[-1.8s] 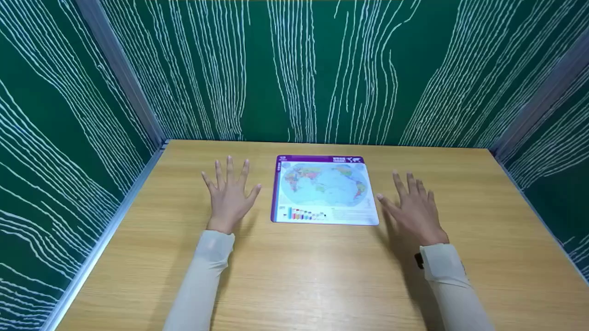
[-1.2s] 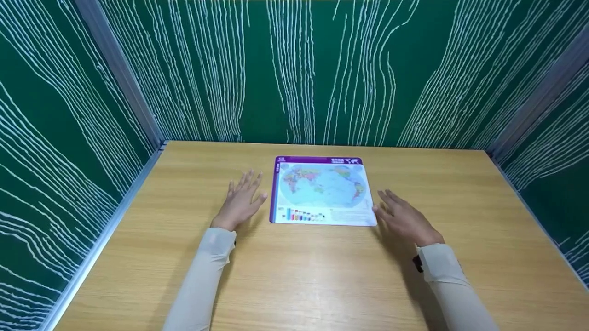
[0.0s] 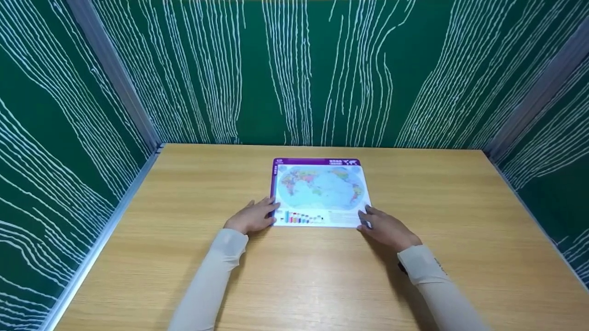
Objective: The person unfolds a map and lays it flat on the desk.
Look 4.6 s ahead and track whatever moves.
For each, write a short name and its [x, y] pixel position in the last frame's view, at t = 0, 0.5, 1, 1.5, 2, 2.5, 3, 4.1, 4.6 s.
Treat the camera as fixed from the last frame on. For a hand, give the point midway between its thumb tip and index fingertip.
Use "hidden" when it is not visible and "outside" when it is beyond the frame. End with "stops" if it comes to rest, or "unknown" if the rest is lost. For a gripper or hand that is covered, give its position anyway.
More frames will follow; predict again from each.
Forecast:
right hand: [370, 218] [371, 218] [370, 215] [370, 211] [369, 208] [368, 205] [368, 200] [369, 198] [357, 210]

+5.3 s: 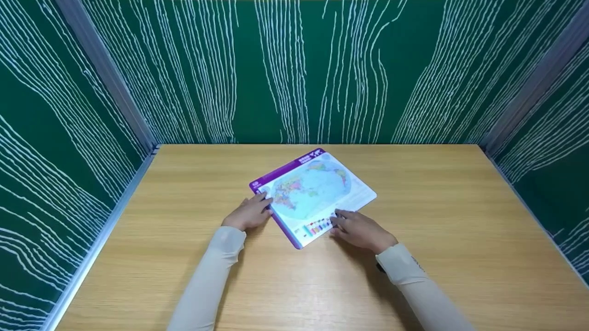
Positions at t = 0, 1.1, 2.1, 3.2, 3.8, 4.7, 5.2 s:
right hand: [343, 223] [350, 219] [353, 210] [353, 204] [351, 208] [350, 221] [350, 215]

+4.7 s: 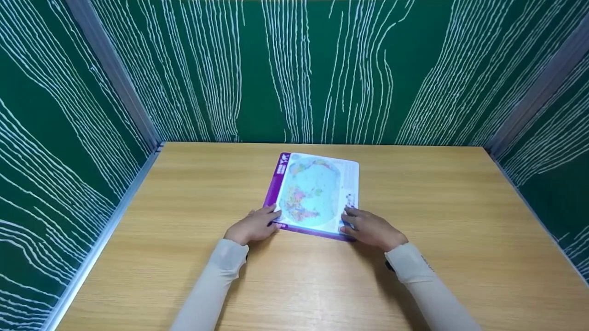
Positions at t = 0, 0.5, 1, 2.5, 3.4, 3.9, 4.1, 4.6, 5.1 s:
right hand: [353, 222] [353, 215] [352, 215] [312, 219] [311, 220] [315, 224] [324, 230] [321, 227] [317, 221]

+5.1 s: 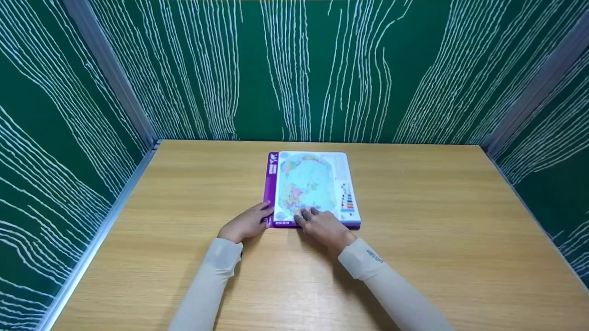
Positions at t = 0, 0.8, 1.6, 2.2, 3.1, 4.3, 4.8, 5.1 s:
purple-bordered folding world map: [310, 188] [312, 186] [314, 184] [319, 181] [329, 176] [338, 173] [342, 171] [345, 170]
left hand: [283, 213] [282, 213] [283, 213] [283, 213] [283, 213] [274, 212] [270, 212] [264, 212]
right hand: [315, 219] [321, 224] [322, 211] [331, 203] [359, 198] [398, 191] [412, 192] [422, 191]

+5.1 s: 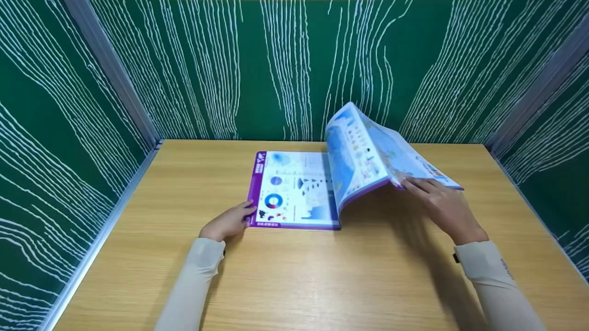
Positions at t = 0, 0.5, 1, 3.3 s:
purple-bordered folding world map: [345, 170] [348, 172] [347, 175] [341, 185]
left hand: [264, 212] [254, 210] [240, 209] [229, 205]
right hand: [423, 192] [440, 195] [442, 204] unknown

